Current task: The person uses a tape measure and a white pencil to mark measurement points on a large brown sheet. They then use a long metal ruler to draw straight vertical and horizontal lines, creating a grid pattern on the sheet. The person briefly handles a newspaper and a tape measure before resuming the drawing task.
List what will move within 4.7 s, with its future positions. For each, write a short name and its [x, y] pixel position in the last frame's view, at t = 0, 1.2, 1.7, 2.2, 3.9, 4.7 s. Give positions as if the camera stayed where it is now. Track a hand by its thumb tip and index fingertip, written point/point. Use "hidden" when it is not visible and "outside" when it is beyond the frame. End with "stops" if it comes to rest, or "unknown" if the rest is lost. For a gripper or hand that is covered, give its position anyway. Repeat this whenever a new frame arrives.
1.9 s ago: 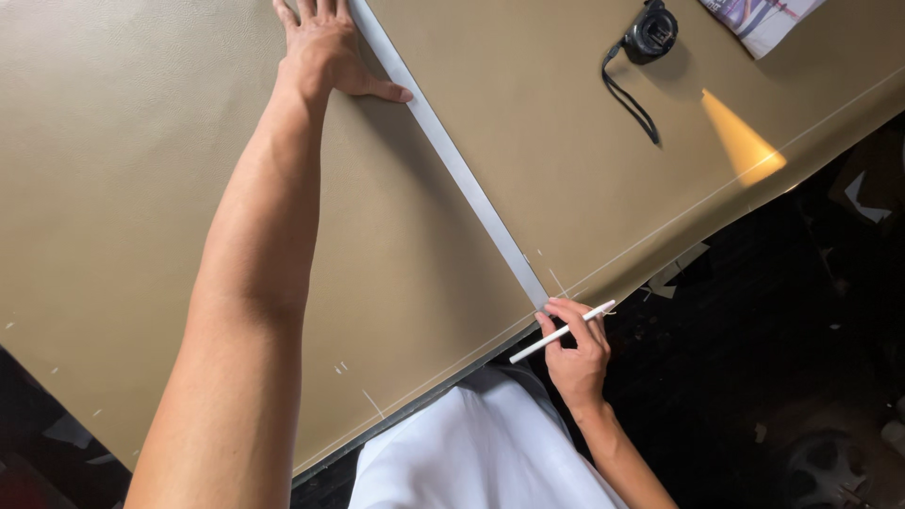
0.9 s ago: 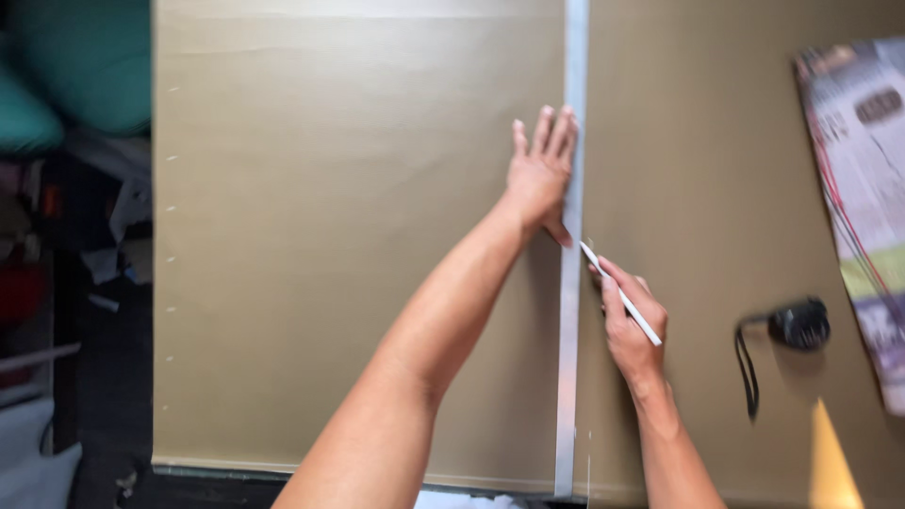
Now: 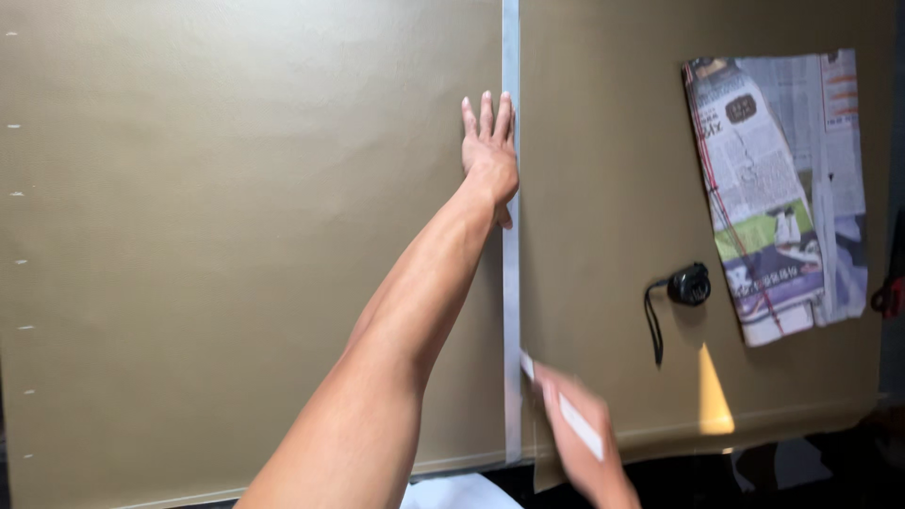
long metal ruler: [515, 198] [486, 235] [495, 254] [493, 237] [488, 225] [491, 145]
white pencil: [566, 406] [510, 466] [519, 479] [522, 473] [501, 462] [492, 457]
left hand: [495, 233]/[512, 114] [491, 179]/[474, 97] unknown
right hand: [553, 398]/[545, 380] [473, 454]/[493, 446] [483, 458]/[500, 452] [485, 453]/[500, 450] [466, 441]/[480, 440] [454, 432]/[469, 435]

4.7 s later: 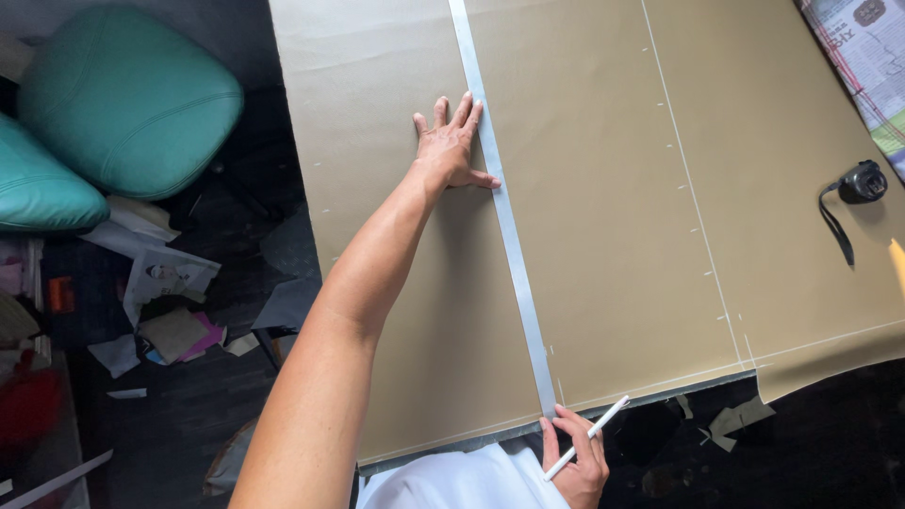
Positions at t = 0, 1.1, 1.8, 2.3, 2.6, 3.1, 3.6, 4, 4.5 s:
long metal ruler: [492, 156] [512, 214] [497, 162] [491, 162] [490, 163] [490, 157] [492, 173] [499, 175] [463, 162]
white pencil: [587, 436] [586, 427] [580, 423] [598, 424] [619, 340] [548, 237] [491, 70] [549, 237] [618, 432]
left hand: [491, 197]/[476, 102] [495, 195]/[479, 126] [491, 198]/[478, 89] [488, 200]/[470, 92] [488, 202]/[468, 93] [491, 202]/[465, 94] [491, 209]/[466, 109] [496, 213]/[473, 108] [503, 273]/[476, 200]
right hand: [543, 420]/[558, 419] [542, 413]/[555, 411] [537, 411]/[550, 409] [557, 415]/[575, 395] [628, 326]/[603, 306] [541, 234]/[533, 219] [479, 61]/[475, 67] [596, 417]/[589, 401] [601, 410]/[596, 409]

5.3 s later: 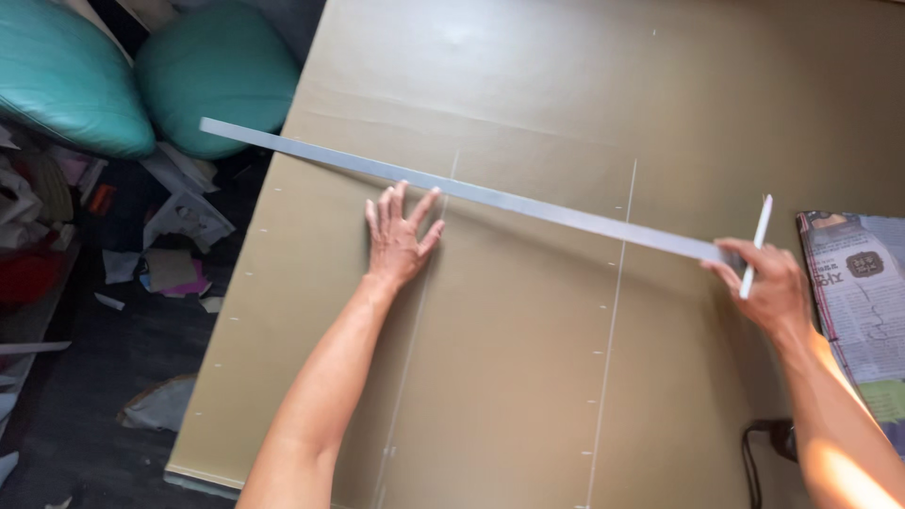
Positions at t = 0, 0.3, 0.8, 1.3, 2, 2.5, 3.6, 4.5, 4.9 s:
long metal ruler: [488, 197] [478, 202] [495, 218] [487, 204] [492, 205] [497, 201] [500, 190] [477, 189] [450, 182]
white pencil: [756, 246] [714, 242] [729, 286] [710, 293] [715, 288] [717, 284] [735, 263] [524, 169] [466, 144]
left hand: [446, 225]/[438, 188] [408, 197]/[368, 175] [410, 198]/[365, 172] [426, 187]/[382, 158] [426, 188]/[377, 157] [428, 184]/[378, 152] [473, 192]/[369, 147] [491, 197]/[388, 166] [488, 196]/[386, 166]
right hand: [711, 267]/[726, 246] [677, 256]/[688, 239] [687, 288]/[694, 287] [673, 292]/[681, 287] [677, 284]/[683, 286] [678, 280]/[684, 280] [695, 262]/[705, 253] [507, 168]/[503, 169] [448, 147]/[449, 150]

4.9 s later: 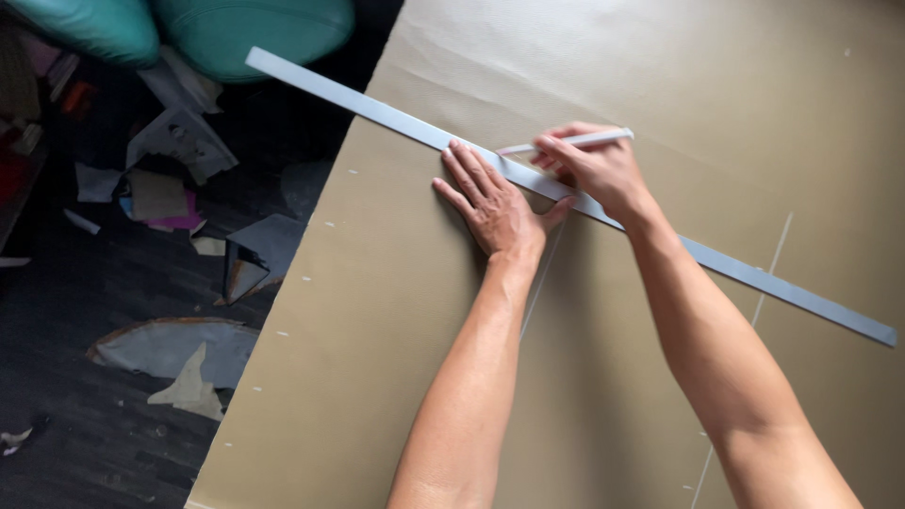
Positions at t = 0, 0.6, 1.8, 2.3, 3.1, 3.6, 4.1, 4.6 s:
long metal ruler: [534, 181] [520, 183] [538, 248] [531, 244] [533, 248] [541, 252] stops
white pencil: [566, 141] [487, 110] [780, 407] [780, 395] [777, 397] [775, 406] [766, 408] [766, 411]
left hand: [573, 204]/[463, 148] [539, 198]/[437, 142] [497, 231]/[419, 178] [504, 238]/[422, 189] [504, 235]/[421, 185] [519, 248]/[424, 183] [519, 242]/[429, 184] [520, 245]/[433, 183]
right hand: [545, 141]/[540, 143] [472, 106]/[469, 115] [746, 391]/[764, 387] [750, 381]/[756, 378] [749, 382]/[758, 378] [751, 388]/[761, 384] [744, 388]/[753, 387] [742, 392]/[749, 390]

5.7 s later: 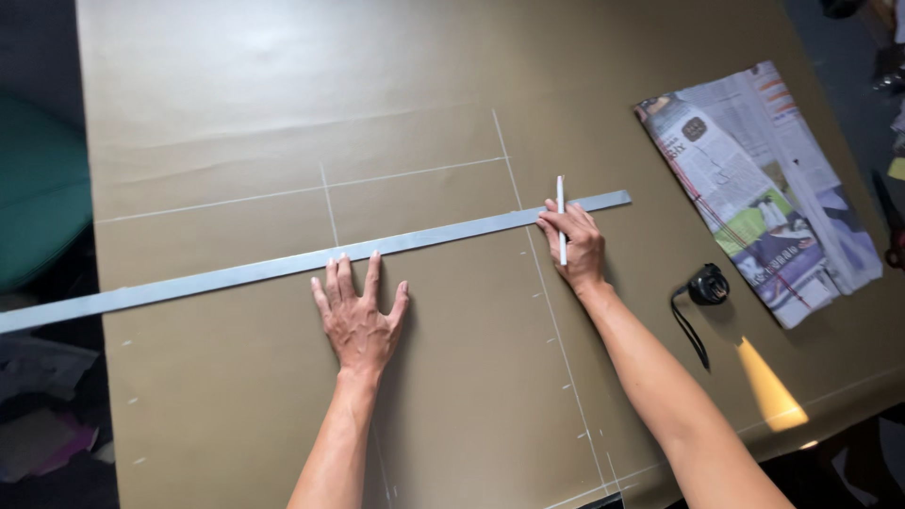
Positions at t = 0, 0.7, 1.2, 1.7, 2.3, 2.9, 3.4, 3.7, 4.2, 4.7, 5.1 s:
long metal ruler: [332, 256] [348, 260] [332, 263] [333, 261] [313, 269] [316, 308] [341, 305] [343, 304] [332, 315] [322, 321] [323, 325]
white pencil: [561, 221] [391, 205] [356, 221] [145, 277] [540, 198] [560, 259] [560, 250] [564, 251] [556, 273] [543, 281] [538, 277]
left hand: [404, 286]/[375, 252] [421, 289]/[384, 254] [420, 285]/[383, 250] [408, 283]/[376, 251] [387, 297]/[357, 260] [388, 335]/[357, 297] [276, 350]/[225, 337] [272, 349]/[222, 332] [274, 350]/[223, 333] [311, 330]/[215, 337] [303, 336]/[204, 352]
right hand: [543, 220]/[545, 211] [382, 204]/[373, 210] [342, 223]/[342, 227] [122, 287]/[131, 290] [520, 203]/[520, 207] [535, 267]/[539, 249] [549, 266]/[546, 259] [553, 267]/[552, 261] [537, 282]/[538, 271] [526, 288]/[527, 282] [521, 283]/[521, 279]

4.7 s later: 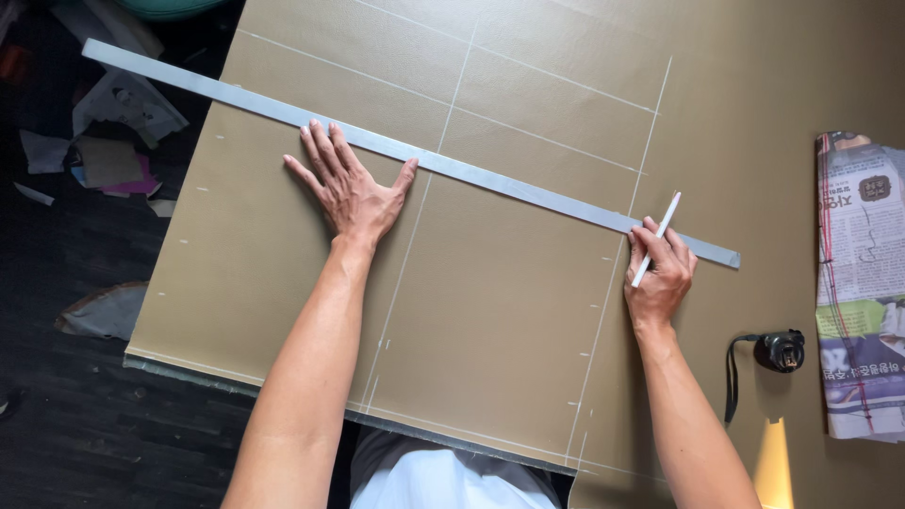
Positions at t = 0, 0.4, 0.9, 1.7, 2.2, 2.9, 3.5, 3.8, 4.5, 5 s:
long metal ruler: [431, 161] [430, 166] [432, 165] [417, 161] [405, 170] [396, 166] [384, 165] [390, 164] [424, 193] [433, 200]
white pencil: [656, 239] [654, 232] [656, 233] [650, 228] [390, 119] [374, 112] [618, 190] [586, 146] [649, 263] [647, 262]
left hand: [419, 164]/[329, 121] [409, 165]/[315, 130] [414, 168]/[321, 127] [427, 163]/[316, 130] [433, 178]/[327, 150] [428, 175]/[318, 140] [415, 176]/[307, 140] [409, 169]/[307, 138] [390, 192]/[311, 159] [387, 193]/[302, 162]
right hand: [634, 236]/[638, 231] [633, 229]/[635, 226] [635, 230]/[638, 226] [628, 225]/[633, 216] [382, 115]/[370, 114] [357, 114]/[364, 124] [607, 195]/[621, 203] [568, 158]/[559, 141] [622, 261]/[632, 255] [626, 264]/[627, 261]

